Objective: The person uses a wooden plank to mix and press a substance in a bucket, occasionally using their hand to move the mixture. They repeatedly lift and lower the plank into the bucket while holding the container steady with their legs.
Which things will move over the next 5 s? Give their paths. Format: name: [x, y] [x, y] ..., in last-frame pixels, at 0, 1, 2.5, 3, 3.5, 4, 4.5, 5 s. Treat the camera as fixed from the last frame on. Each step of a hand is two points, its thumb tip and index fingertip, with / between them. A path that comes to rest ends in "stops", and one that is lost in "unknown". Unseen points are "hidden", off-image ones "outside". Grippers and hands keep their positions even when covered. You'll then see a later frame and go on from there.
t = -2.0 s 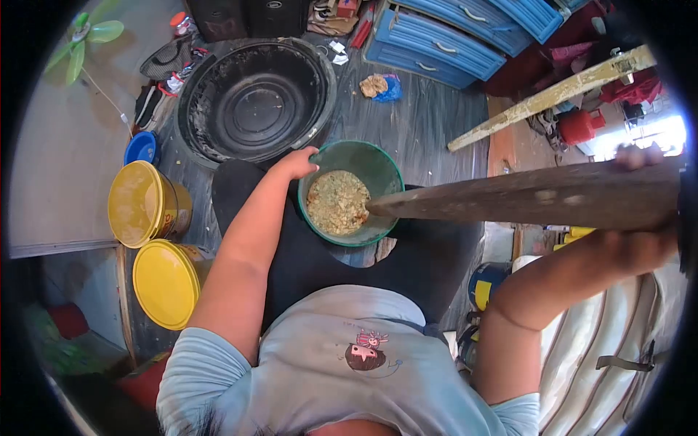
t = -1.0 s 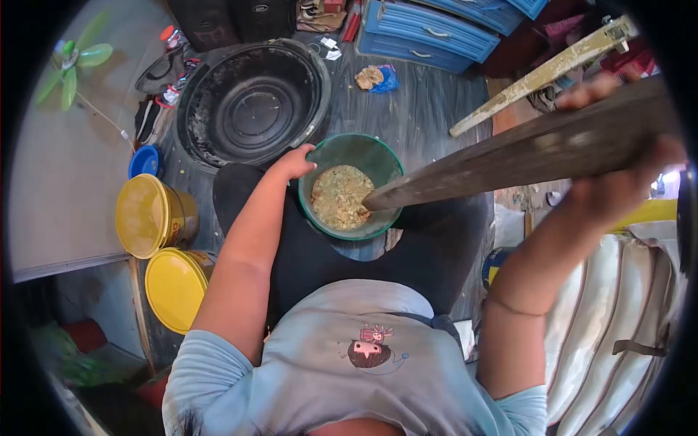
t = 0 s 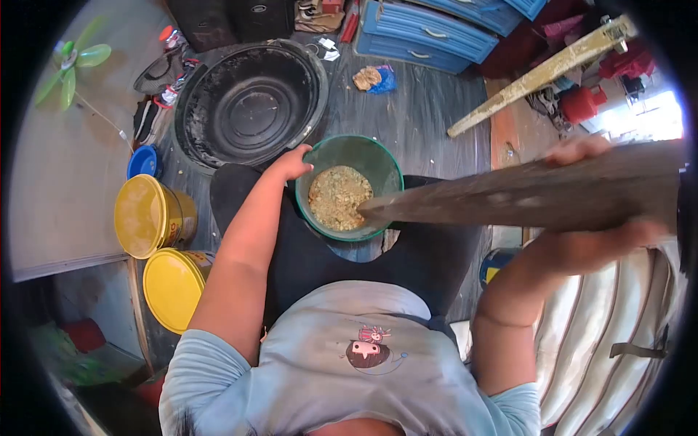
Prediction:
long dark wooden plank: [529, 195] [540, 178] [511, 138] [539, 183] [519, 142] [529, 185] [516, 135] [519, 161]
left hand: [312, 169]/[310, 149] [308, 175]/[303, 154] stops
right hand: [657, 248]/[595, 135] [647, 207]/[586, 113] [487, 141]/[499, 128] [546, 185]/[541, 141] [467, 154]/[472, 131] [528, 188]/[526, 150] [545, 121]/[527, 100] [476, 160]/[477, 143]

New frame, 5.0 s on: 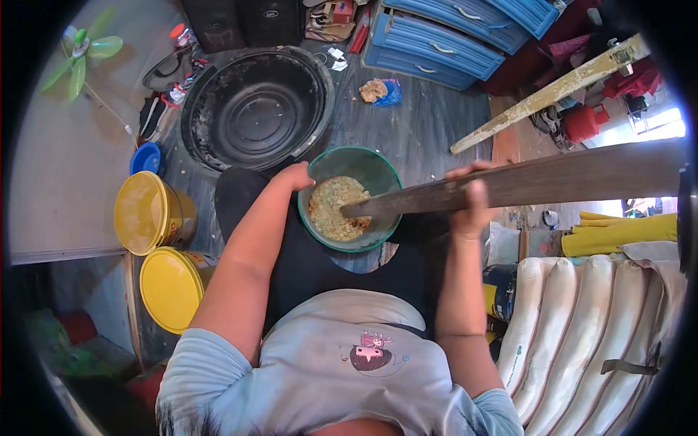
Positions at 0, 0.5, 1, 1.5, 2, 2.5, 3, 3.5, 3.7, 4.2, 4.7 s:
long dark wooden plank: [518, 184] [492, 127] [503, 181] [514, 177] [521, 199] [516, 135] [509, 183] [525, 175] [519, 146] [521, 211] [519, 181]
right hand: [477, 182]/[478, 165] [478, 120]/[481, 105] [524, 182]/[514, 146] unknown

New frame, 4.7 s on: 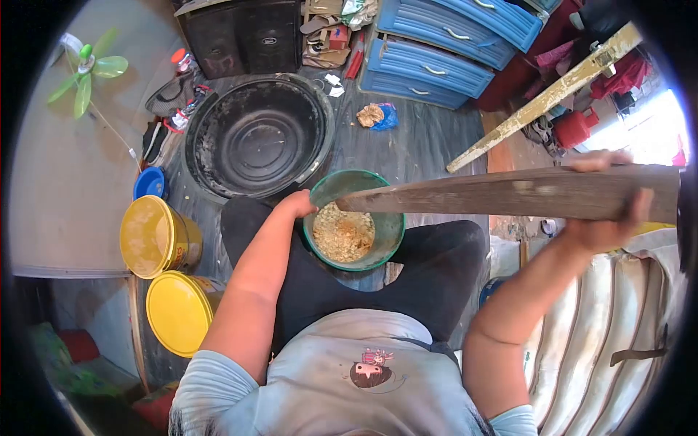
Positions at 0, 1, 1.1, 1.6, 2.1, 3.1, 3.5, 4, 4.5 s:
long dark wooden plank: [513, 193] [528, 196] [529, 195] [529, 218] [519, 171] [526, 212] [513, 180] [527, 199] [495, 178]

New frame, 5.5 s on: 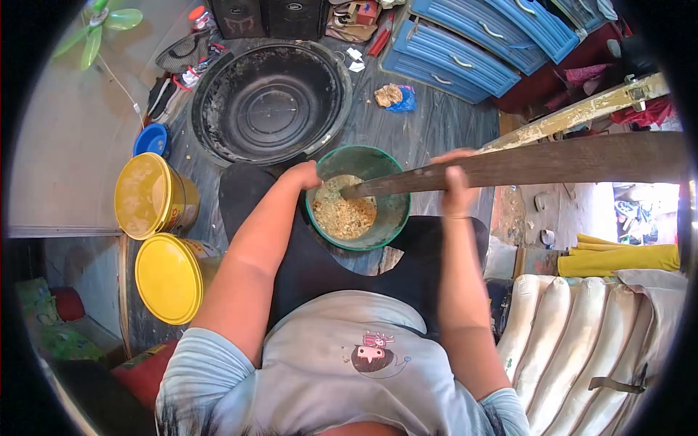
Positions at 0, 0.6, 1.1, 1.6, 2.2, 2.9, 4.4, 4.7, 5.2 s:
long dark wooden plank: [515, 166] [525, 196] [510, 151] [506, 198] [502, 162] [465, 166] [520, 196] [540, 234] [537, 220]
green bucket with grainy mixture: [358, 197] [357, 197] [357, 197] [356, 197] [357, 197] [355, 197] [375, 223] [382, 228] [370, 203]
left hand: [321, 185]/[313, 169] [321, 186]/[312, 171] [320, 185]/[311, 171] [323, 187]/[311, 172] [318, 182]/[312, 173] [348, 158]/[346, 149] [371, 196]/[372, 182] [363, 197]/[362, 178] [346, 161]/[347, 152]
right hand: [448, 168]/[460, 154] [617, 212]/[591, 164] [398, 167]/[415, 153] [603, 260]/[575, 153] [401, 176]/[415, 150] [413, 192]/[408, 150] [458, 196]/[462, 171] [493, 227]/[500, 203] [486, 212]/[493, 193]

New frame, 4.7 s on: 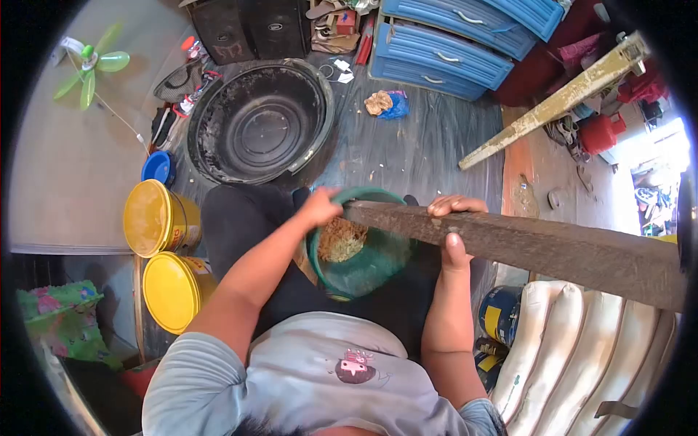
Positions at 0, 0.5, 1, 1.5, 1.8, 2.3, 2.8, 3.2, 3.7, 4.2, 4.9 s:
long dark wooden plank: [515, 242] [521, 223] [509, 207] [520, 226] [515, 217] [514, 217] [517, 221] [515, 219] [507, 214] [518, 217] [513, 223]
green bucket with grainy mixture: [360, 242] [352, 216] [378, 217] [366, 213] [363, 207] [352, 195] [351, 194] [360, 194] [361, 194] [376, 220] [360, 203]
left hand: [337, 210]/[337, 191] [323, 175]/[325, 167] [339, 212]/[327, 195] [350, 202]/[346, 169] [347, 188]/[343, 158] [318, 169]/[309, 151] [305, 203]/[304, 204] [311, 193]/[287, 181] [316, 180]/[311, 176] [336, 195]/[335, 180] [313, 204]/[305, 192]
right hand: [449, 237]/[459, 207] [452, 218]/[463, 195] [448, 210]/[459, 182] [462, 222]/[471, 190] [456, 212]/[468, 185] [460, 211]/[469, 184] [480, 212]/[496, 185] [451, 200]/[469, 178] [448, 196]/[465, 174] [456, 199]/[473, 178] [481, 213]/[497, 186]

